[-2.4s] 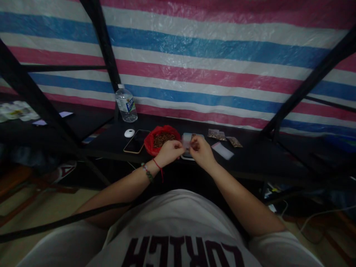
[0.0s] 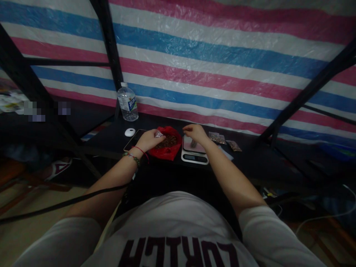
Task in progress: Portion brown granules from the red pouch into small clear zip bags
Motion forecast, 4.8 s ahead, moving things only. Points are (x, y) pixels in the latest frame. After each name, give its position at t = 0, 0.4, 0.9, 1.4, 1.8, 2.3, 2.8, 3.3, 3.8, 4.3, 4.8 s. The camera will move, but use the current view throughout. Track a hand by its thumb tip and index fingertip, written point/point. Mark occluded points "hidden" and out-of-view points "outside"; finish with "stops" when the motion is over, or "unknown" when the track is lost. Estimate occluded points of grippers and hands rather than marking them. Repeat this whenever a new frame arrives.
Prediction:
small clear zip bag: (159, 134) (159, 135) (158, 135) (159, 135) (159, 136) (164, 137) (179, 149) (184, 153) (181, 152) (181, 152) (171, 140)
left hand: (166, 137)/(161, 136) (166, 138)/(161, 137) (165, 137)/(161, 136) (166, 138)/(161, 136) (166, 138)/(161, 137) (171, 140)/(168, 137) (185, 155)/(184, 144) (187, 160)/(188, 148) (186, 158)/(187, 146) (185, 158)/(186, 146) (176, 144)/(175, 133)
right hand: (185, 133)/(182, 130) (197, 136)/(194, 134) (198, 135)/(195, 134) (199, 137)/(196, 136) (197, 138)/(197, 138) (200, 136)/(198, 138) (194, 148)/(190, 147) (189, 151)/(187, 152) (196, 136)/(199, 139) (195, 137)/(197, 138) (184, 134)/(184, 134)

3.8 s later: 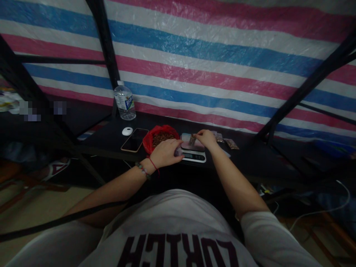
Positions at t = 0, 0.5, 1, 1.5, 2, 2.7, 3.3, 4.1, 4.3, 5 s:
small clear zip bag: (179, 151) (178, 150) (168, 138) (166, 136) (171, 141) (171, 142) (177, 147) (183, 143) (184, 142) (181, 144)
left hand: (183, 156)/(184, 144) (182, 156)/(183, 144) (173, 142)/(172, 132) (172, 139)/(169, 129) (176, 146)/(175, 133) (176, 146)/(175, 135) (182, 153)/(181, 138) (176, 140)/(174, 143) (173, 137)/(173, 140) (182, 152)/(180, 141)
right hand: (194, 135)/(196, 137) (192, 135)/(195, 136) (182, 133)/(181, 133) (179, 132)/(174, 132) (190, 136)/(193, 125) (191, 139)/(192, 129) (195, 143)/(191, 143) (193, 146)/(188, 142) (192, 148)/(188, 141) (197, 134)/(191, 134)

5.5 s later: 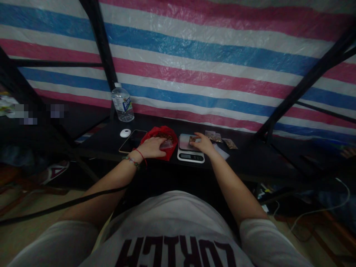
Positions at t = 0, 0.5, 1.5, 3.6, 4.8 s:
small clear zip bag: (166, 144) (170, 144) (177, 149) (144, 128) (148, 131)
small clear plastic scoop tray: (192, 140) (193, 139) (187, 147) (191, 140) hidden
left hand: (166, 153)/(168, 140) (177, 151)/(173, 141) (185, 157)/(181, 145) (151, 129)/(149, 127) (154, 133)/(152, 131)
right hand: (191, 143)/(194, 133) (190, 142)/(191, 135) (183, 153)/(185, 142) (157, 150)/(151, 142) (163, 141)/(160, 141)

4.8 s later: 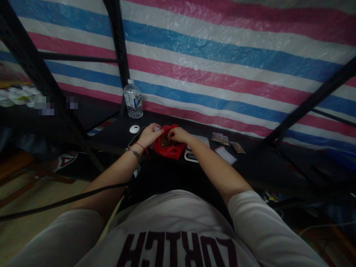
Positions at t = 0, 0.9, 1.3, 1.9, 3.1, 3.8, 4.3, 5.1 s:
small clear zip bag: (157, 129) (163, 135) (173, 140) (168, 138) (166, 139) (162, 130) (162, 129) (164, 133)
small clear plastic scoop tray: hidden (199, 142) (188, 135) (174, 140) (170, 141) (173, 136) (173, 137) (174, 139)
left hand: (164, 131)/(161, 129) (164, 140)/(165, 135) (174, 144)/(174, 144) (173, 146)/(170, 144) (168, 146)/(166, 145) (170, 135)/(167, 133) (170, 134)/(166, 132) (171, 137)/(168, 136)
right hand: (171, 139)/(167, 139) (197, 141)/(199, 131) (187, 141)/(185, 129) (174, 144)/(173, 143) (171, 146)/(169, 145) (171, 143)/(170, 136) (170, 143)/(171, 136) (169, 145)/(169, 138)

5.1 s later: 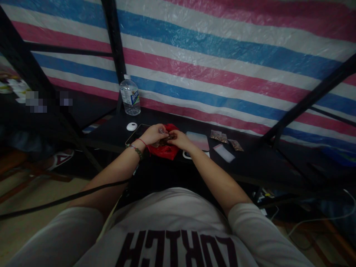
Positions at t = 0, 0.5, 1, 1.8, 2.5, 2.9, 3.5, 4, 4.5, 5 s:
small clear zip bag: (162, 131) (159, 127) (161, 128) (187, 148) (193, 143) (193, 142) (186, 152) (169, 131) (158, 124) (159, 128)
small clear plastic scoop tray: (172, 136) (173, 134) (193, 135) (202, 139) (202, 139) (202, 139) (202, 139) (198, 137) (175, 133) (173, 133)
left hand: (169, 135)/(166, 134) (164, 132)/(163, 130) (169, 133)/(164, 124) (189, 155)/(195, 138) (190, 151)/(188, 132) (189, 146)/(188, 137) (190, 161)/(191, 149) (177, 132)/(174, 132) (165, 125)/(163, 125) (166, 128)/(164, 130)
right hand: (167, 143)/(167, 136) (170, 139)/(171, 130) (190, 137)/(191, 132) (190, 150)/(186, 152) (199, 152)/(194, 140) (204, 145)/(197, 140) (188, 154)/(185, 152) (194, 139)/(194, 133) (172, 138)/(173, 130) (169, 139)/(168, 133)

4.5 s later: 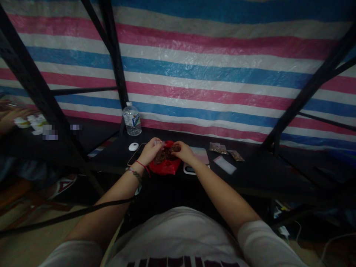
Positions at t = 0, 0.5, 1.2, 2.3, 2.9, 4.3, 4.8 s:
small clear zip bag: (157, 142) (158, 146) (161, 148) (162, 148) (163, 150) (187, 165) (190, 160)
small clear plastic scoop tray: (175, 149) (173, 150) (174, 151) (176, 150) (179, 148) (200, 153) (200, 153)
left hand: (164, 143)/(162, 144) (165, 146)/(164, 148) (167, 150)/(166, 150) (168, 150)/(167, 149) (169, 152)/(168, 150) (191, 172)/(192, 158) (186, 165)/(187, 156)
right hand: (172, 154)/(172, 147) (169, 156)/(168, 149) (172, 155)/(170, 148) (174, 155)/(173, 145) (178, 152)/(177, 144) (191, 164)/(189, 164) (196, 160)/(189, 157)

